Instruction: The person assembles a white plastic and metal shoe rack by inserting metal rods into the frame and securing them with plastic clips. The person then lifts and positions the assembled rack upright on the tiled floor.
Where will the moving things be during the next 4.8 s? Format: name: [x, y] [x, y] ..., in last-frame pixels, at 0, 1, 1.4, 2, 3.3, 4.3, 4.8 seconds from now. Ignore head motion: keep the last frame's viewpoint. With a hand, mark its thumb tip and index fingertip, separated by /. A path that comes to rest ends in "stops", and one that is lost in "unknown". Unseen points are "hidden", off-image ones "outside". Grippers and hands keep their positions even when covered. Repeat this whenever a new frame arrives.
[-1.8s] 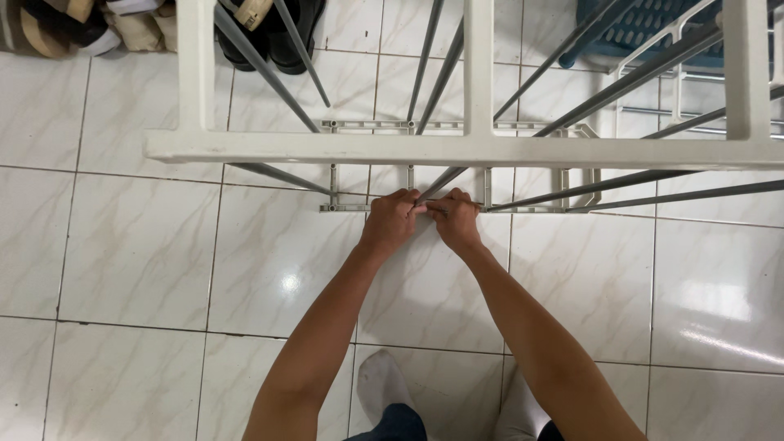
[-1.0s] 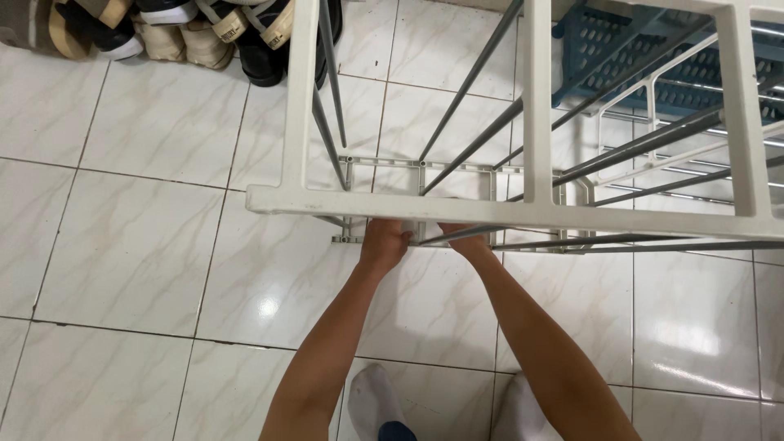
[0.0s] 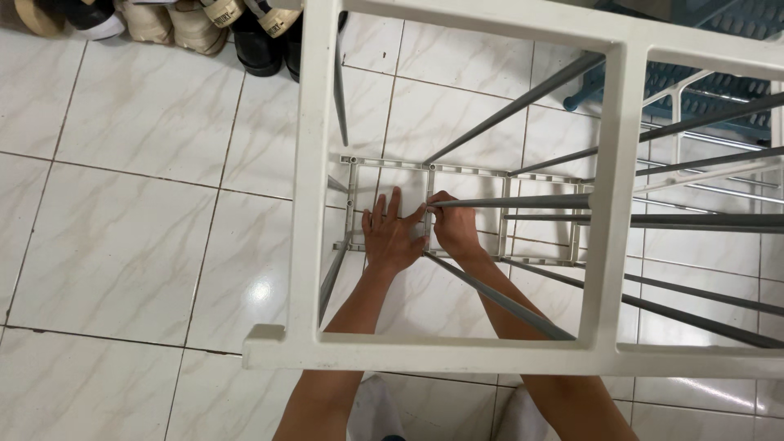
white plastic shoe rack with grey metal rods: [545, 208] [546, 189] [544, 187] [541, 169] [549, 165] [546, 230] [541, 242]
left hand: [427, 241]/[425, 206] [432, 227]/[423, 197] [429, 228]/[421, 197] [433, 226]/[421, 194] [405, 228]/[398, 196] [408, 225]/[409, 191] [407, 221]/[409, 189]
right hand: [431, 204]/[432, 201] [428, 209]/[427, 208] [429, 212]/[425, 210] [430, 214]/[424, 205] [434, 216]/[434, 215] [419, 190]/[420, 180] [423, 186]/[425, 184]

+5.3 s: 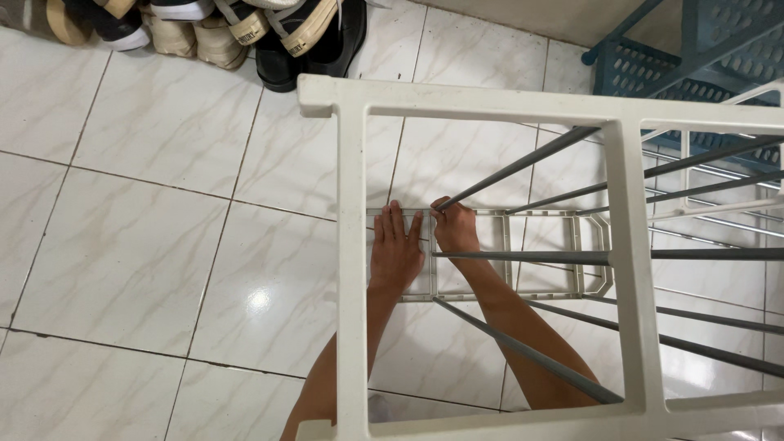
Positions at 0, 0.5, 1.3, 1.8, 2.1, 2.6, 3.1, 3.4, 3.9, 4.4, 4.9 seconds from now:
white plastic shoe rack with grey metal rods: [557, 255] [549, 251] [540, 257] [545, 201] [537, 188] [543, 176] [542, 174] [540, 170] [541, 172] [538, 174] [530, 171]
left hand: [413, 241]/[416, 211] [415, 246]/[413, 209] [415, 244]/[412, 209] [413, 264]/[411, 232] [397, 295]/[402, 276] [362, 273]/[354, 272] [358, 270]/[358, 258] [355, 270]/[358, 260] [346, 281]/[352, 270] [352, 279]/[354, 273] [355, 277]/[352, 273]
right hand: [434, 210]/[434, 206] [438, 206]/[439, 199] [438, 205]/[438, 203] [448, 275]/[446, 236] [426, 300]/[428, 290] [434, 282]/[444, 280] [379, 285]/[373, 272] [381, 282]/[372, 275] [381, 277]/[371, 270] [379, 279]/[370, 270] [373, 272]/[375, 269]

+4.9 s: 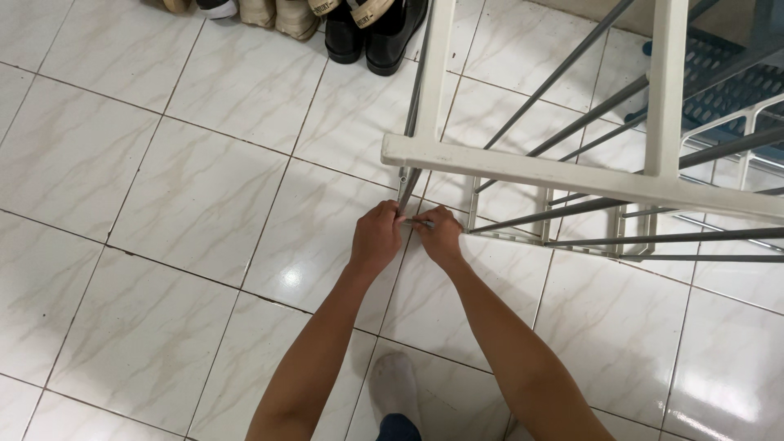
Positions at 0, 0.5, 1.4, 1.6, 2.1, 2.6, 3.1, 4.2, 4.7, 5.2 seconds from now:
white plastic shoe rack with grey metal rods: [588, 129] [581, 139] [600, 139] [603, 147] [591, 175] [591, 181] [587, 156] [595, 134] [596, 116] [592, 157]
left hand: [402, 214]/[399, 210] [397, 217]/[395, 209] [400, 173]/[397, 156] [403, 174]/[406, 168] [415, 179]/[408, 173] [416, 186]/[415, 185] [415, 187]/[412, 184] [400, 168]/[401, 165] [400, 175]/[399, 168] [399, 154]/[394, 137]
right hand: [415, 224]/[417, 221] [414, 225]/[415, 221] [412, 206]/[419, 183] [408, 206]/[416, 180] [409, 216]/[414, 194] [407, 215]/[415, 188] [409, 218]/[415, 193] [406, 214]/[408, 194] [407, 221]/[418, 191] [411, 177]/[418, 150]

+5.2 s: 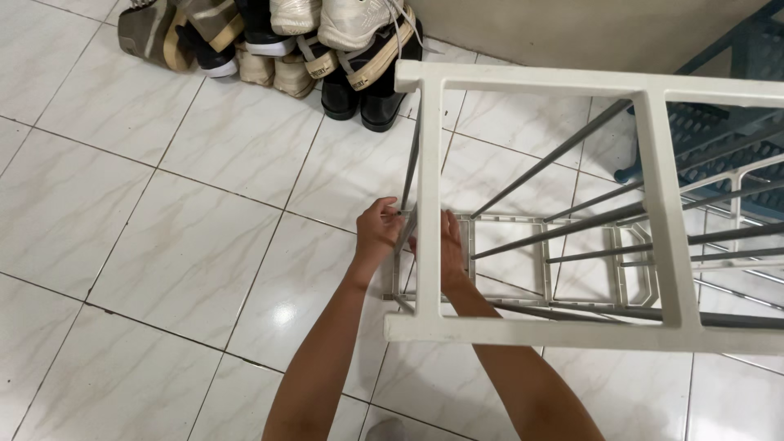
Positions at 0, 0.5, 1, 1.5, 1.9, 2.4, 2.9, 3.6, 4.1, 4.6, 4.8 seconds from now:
white plastic shoe rack with grey metal rods: [588, 227] [577, 245] [585, 251] [587, 250] [585, 256] [582, 255] [586, 256] [585, 252] [587, 256] [584, 265] [583, 258]
left hand: [400, 218]/[395, 202] [410, 206]/[402, 205] [399, 210]/[400, 201] [400, 207]/[401, 208] [401, 207]/[401, 210] [402, 209]/[399, 205] [403, 207]/[400, 205] [405, 205]/[402, 206] [401, 206]/[402, 204] stops
right hand: [412, 240]/[419, 215] [414, 254]/[419, 221] [406, 245]/[410, 210] [410, 249]/[409, 207] [407, 253]/[409, 217] [415, 262]/[411, 229] [401, 247]/[410, 212] [407, 242]/[411, 209] [404, 244]/[413, 214] [409, 245]/[419, 220] [408, 241]/[420, 217]

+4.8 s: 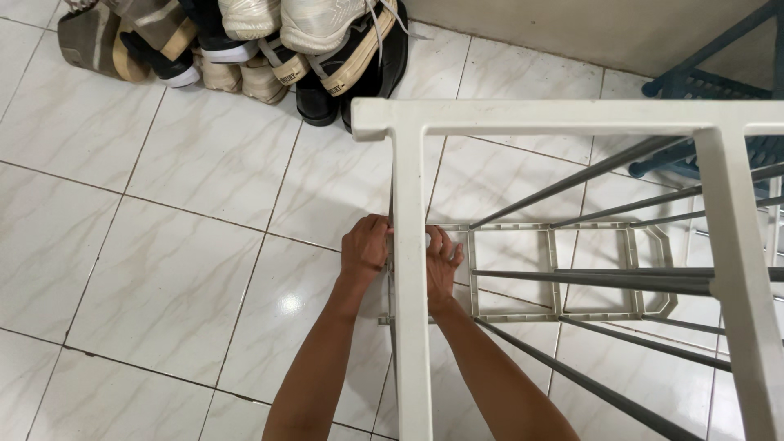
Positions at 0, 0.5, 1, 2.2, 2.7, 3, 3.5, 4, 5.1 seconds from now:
white plastic shoe rack with grey metal rods: [594, 277] [582, 287] [592, 269] [589, 274] [602, 264] [603, 272] [594, 222] [623, 196] [579, 180]
left hand: [384, 228]/[384, 226] [392, 234]/[384, 226] [393, 216]/[389, 211] [391, 222]/[390, 214] [397, 216]/[395, 214] [396, 216]/[392, 215] [391, 216]/[391, 213] [330, 297]/[338, 304] [545, 336]/[533, 338]
right hand: [399, 263]/[410, 234] [397, 262]/[403, 245] [411, 236]/[413, 219] [404, 229]/[412, 213] [407, 255]/[418, 220] [403, 254]/[416, 229] [418, 294]/[409, 263] [535, 348]/[527, 331] [609, 321]/[603, 320]

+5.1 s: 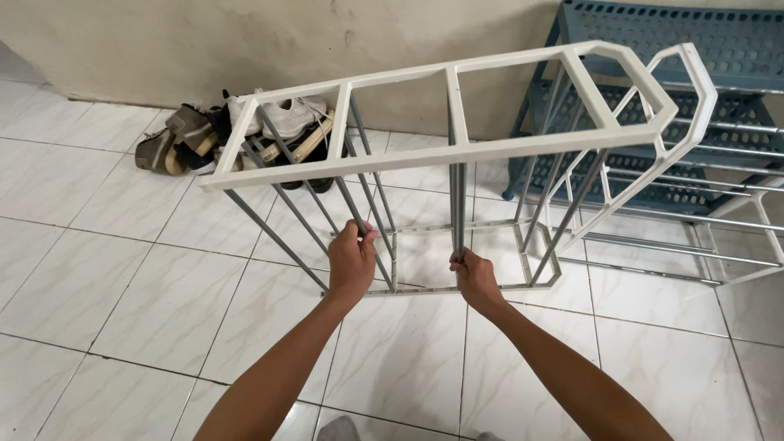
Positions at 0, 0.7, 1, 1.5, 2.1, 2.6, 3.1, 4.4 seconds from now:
white plastic shoe rack with grey metal rods: [429, 184] [439, 147] [433, 161] [429, 162] [419, 166] [412, 172] stops
left hand: [373, 229]/[369, 233] [344, 205]/[347, 209] [369, 231]/[372, 240] [389, 246]/[394, 259] [464, 222]/[463, 202] [469, 219]/[454, 218] [469, 214]/[456, 221] [463, 251]/[450, 246]
right hand: [456, 263]/[454, 264] [464, 203]/[456, 190] [468, 210]/[449, 192] [474, 213]/[454, 204] [564, 214]/[578, 209] [561, 175]/[559, 176] [555, 177]/[549, 171] [520, 220]/[508, 227]

